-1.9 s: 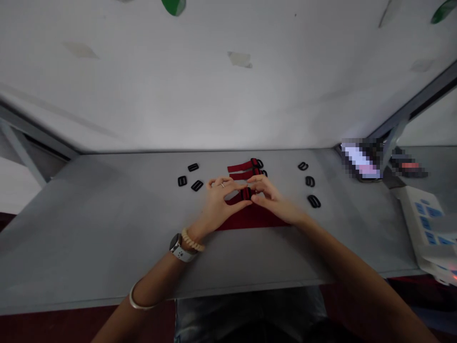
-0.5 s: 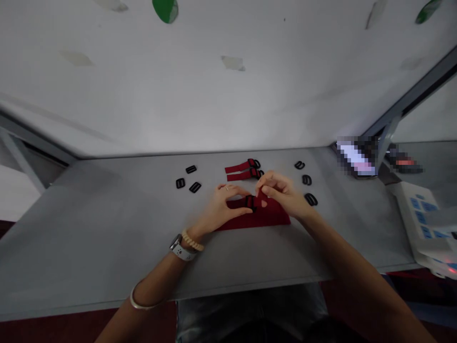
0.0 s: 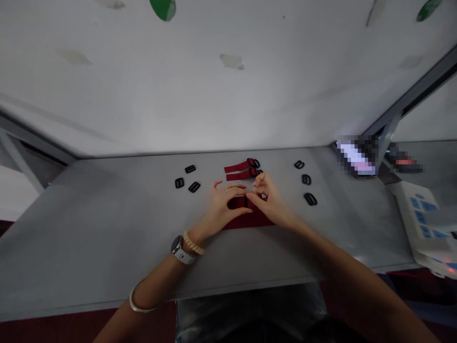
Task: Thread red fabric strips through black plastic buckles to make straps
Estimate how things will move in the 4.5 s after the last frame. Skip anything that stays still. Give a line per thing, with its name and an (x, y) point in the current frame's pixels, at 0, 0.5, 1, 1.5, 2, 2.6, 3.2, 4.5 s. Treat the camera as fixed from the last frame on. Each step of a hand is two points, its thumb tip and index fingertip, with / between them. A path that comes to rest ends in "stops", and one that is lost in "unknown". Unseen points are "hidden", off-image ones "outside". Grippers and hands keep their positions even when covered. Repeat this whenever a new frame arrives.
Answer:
red strap with black buckles: (243, 201) (244, 201) (244, 202) (241, 191) (243, 195) (245, 200) (247, 196) (244, 183)
left hand: (251, 209)/(247, 196) (250, 207)/(251, 198) (252, 207)/(250, 197) (243, 196)/(242, 185) (239, 191)/(238, 199) (235, 196)/(235, 200) (233, 198)/(250, 181) (238, 199)/(242, 182)
right hand: (248, 193)/(257, 189) (253, 194)/(257, 196) (253, 192)/(256, 195) (240, 202)/(242, 184) (246, 197)/(243, 191) (243, 200)/(243, 196) (247, 199)/(246, 193) (257, 188)/(251, 178)

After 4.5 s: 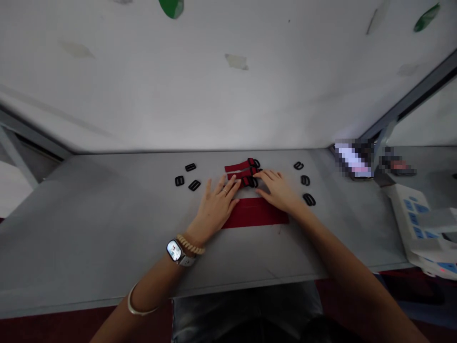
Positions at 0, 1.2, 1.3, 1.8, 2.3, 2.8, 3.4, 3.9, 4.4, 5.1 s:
red fabric strip: (251, 202) (249, 201) (250, 200) (259, 187) (258, 192) (253, 196) (252, 198) (250, 198) (247, 197) (241, 183)
black plastic slider buckle: (194, 185) (200, 184) (208, 184) (228, 177) (246, 190) (248, 196) (242, 200) (240, 199) (238, 194) (236, 185)
left hand: (239, 198)/(243, 181) (201, 187)/(203, 182) (209, 186)/(209, 181) (224, 181)/(229, 174) (243, 196)/(243, 186) (247, 203)/(244, 189) (245, 206)/(242, 194) (239, 205)/(243, 195) (244, 205)/(247, 195) (241, 193)/(237, 179)
right hand: (258, 188)/(252, 178) (250, 203)/(243, 200) (250, 203)/(241, 198) (255, 182)/(257, 189) (251, 186)/(250, 187) (247, 196)/(248, 189) (248, 194)/(252, 193) (253, 196)/(257, 191) (245, 195)/(247, 181) (246, 193)/(241, 179)

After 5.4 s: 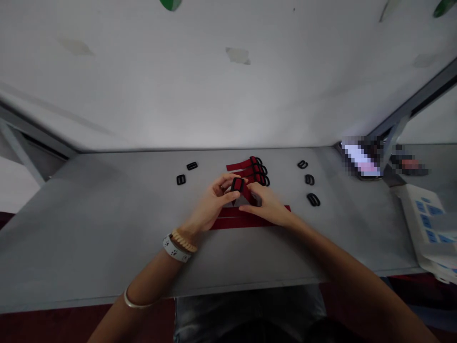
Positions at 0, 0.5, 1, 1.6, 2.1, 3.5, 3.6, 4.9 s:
red fabric strip: (247, 191) (243, 181) (237, 191) (231, 195) (227, 196) (228, 197) (227, 197) (235, 203)
black plastic slider buckle: (238, 185) (220, 172) (222, 186) (216, 192) (215, 195) (222, 197) (222, 197) hidden
black plastic D-shaped buckle: (303, 164) (303, 164) (303, 164) (303, 164) (303, 164) (248, 193) (248, 192) (249, 197)
left hand: (242, 192)/(240, 180) (223, 176)/(221, 169) (224, 191)/(223, 181) (254, 207)/(255, 196) (253, 205)/(253, 193) (248, 198)/(244, 187) (249, 199)/(245, 188) (247, 206)/(248, 192)
right hand: (238, 206)/(241, 195) (256, 187)/(257, 193) (257, 193)/(256, 193) (248, 199)/(255, 191) (298, 165)/(303, 162) (249, 199)/(246, 189) (249, 199)/(246, 187) (254, 202)/(252, 194)

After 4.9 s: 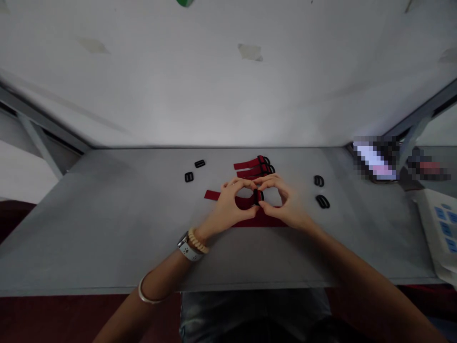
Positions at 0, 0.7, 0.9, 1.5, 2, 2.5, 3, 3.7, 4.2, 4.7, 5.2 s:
red fabric strip: (243, 201) (249, 197) (251, 194) (256, 196) (253, 199) (245, 196) (247, 194) (248, 196) (251, 201) (248, 192) (255, 195)
black plastic slider buckle: hidden (240, 196) (245, 191) (251, 194) (252, 197) (251, 194) (252, 195) (255, 196) (256, 201) (250, 192) (259, 194)
black plastic D-shaped buckle: (258, 196) (257, 199) (256, 198) (261, 204) (261, 207) hidden hidden hidden hidden hidden hidden
left hand: (255, 205)/(255, 191) (243, 204)/(241, 193) (248, 200)/(245, 187) (254, 202)/(251, 192) (258, 207)/(249, 198) (254, 202)/(251, 192) (255, 201)/(251, 191) (257, 204)/(255, 190) (257, 206)/(257, 195) (256, 199)/(248, 184) (251, 194)/(248, 196)
right hand: (262, 201)/(261, 193) (263, 186)/(263, 183) (261, 188)/(258, 187) (259, 190)/(270, 188) (257, 191)/(271, 188) (250, 201)/(253, 189) (255, 200)/(256, 188) (259, 191)/(265, 184) (257, 196)/(268, 187) (253, 206)/(250, 185) (253, 202)/(253, 189)

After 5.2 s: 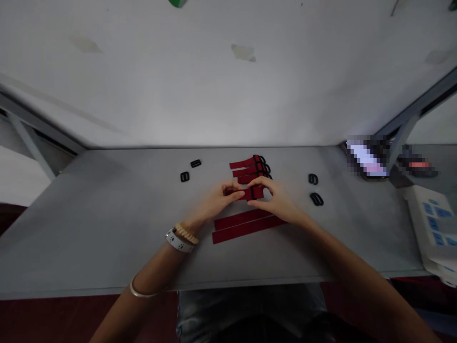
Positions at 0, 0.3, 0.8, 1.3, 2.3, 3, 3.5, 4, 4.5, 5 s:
red fabric strip: (250, 193) (250, 194) (254, 194) (248, 189) (244, 188) hidden hidden hidden hidden (254, 181)
red fabric strip: (253, 215) (253, 215) (253, 215) (253, 215) (253, 215) (257, 195) (264, 190) (258, 191) stops
black plastic slider buckle: (253, 192) (253, 193) (250, 192) (256, 189) (257, 184) hidden hidden hidden hidden hidden
black plastic slider buckle: (185, 176) (185, 176) (185, 176) (185, 176) (185, 176) (214, 168) (237, 176) (247, 195) stops
left hand: (246, 192)/(243, 195) (244, 192)/(240, 196) (247, 193)/(244, 195) (239, 188)/(237, 191) (219, 185)/(226, 181) (212, 173)/(214, 167) (236, 181)/(240, 172) (252, 200)/(247, 189) (252, 202)/(247, 191) (246, 201)/(246, 191)
right hand: (248, 201)/(248, 188) (247, 201)/(247, 190) (244, 203)/(245, 187) (251, 195)/(251, 186) (253, 204)/(250, 197) (251, 193)/(252, 197) (256, 186)/(255, 190) (249, 196)/(252, 190) (254, 190)/(257, 190) (260, 189)/(264, 184)

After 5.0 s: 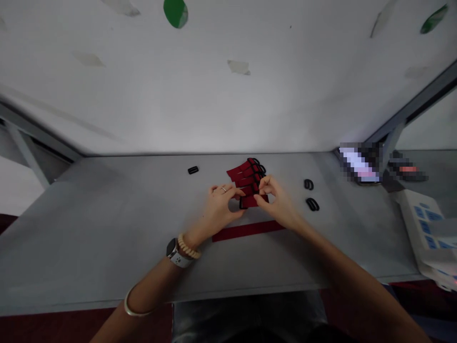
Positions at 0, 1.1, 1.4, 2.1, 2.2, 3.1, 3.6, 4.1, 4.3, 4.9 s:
red fabric strip: (253, 200) (248, 192) (246, 200) (223, 204) (219, 203) (218, 203) (219, 203) (219, 204) (219, 204) (224, 203)
black plastic slider buckle: (242, 202) (239, 192) (230, 200) (208, 206) (207, 206) (207, 206) (208, 206) (208, 207) (208, 207) (213, 207)
black plastic D-shaped buckle: (308, 184) (308, 184) (308, 184) (308, 184) (308, 184) (308, 184) (272, 185) (277, 190) (276, 196) (255, 197)
left hand: (244, 207)/(244, 197) (242, 196)/(236, 186) (232, 205)/(230, 196) (246, 203)/(247, 197) (245, 200)/(246, 193) (242, 199)/(248, 192) (244, 200)/(249, 192) stops
right hand: (257, 196)/(261, 191) (256, 190)/(255, 178) (264, 191)/(263, 182) (255, 199)/(255, 189) (277, 189)/(274, 179) (289, 183)/(288, 174) (271, 187)/(274, 184) (275, 196)/(275, 189) (274, 202)/(275, 193) (251, 206)/(253, 193)

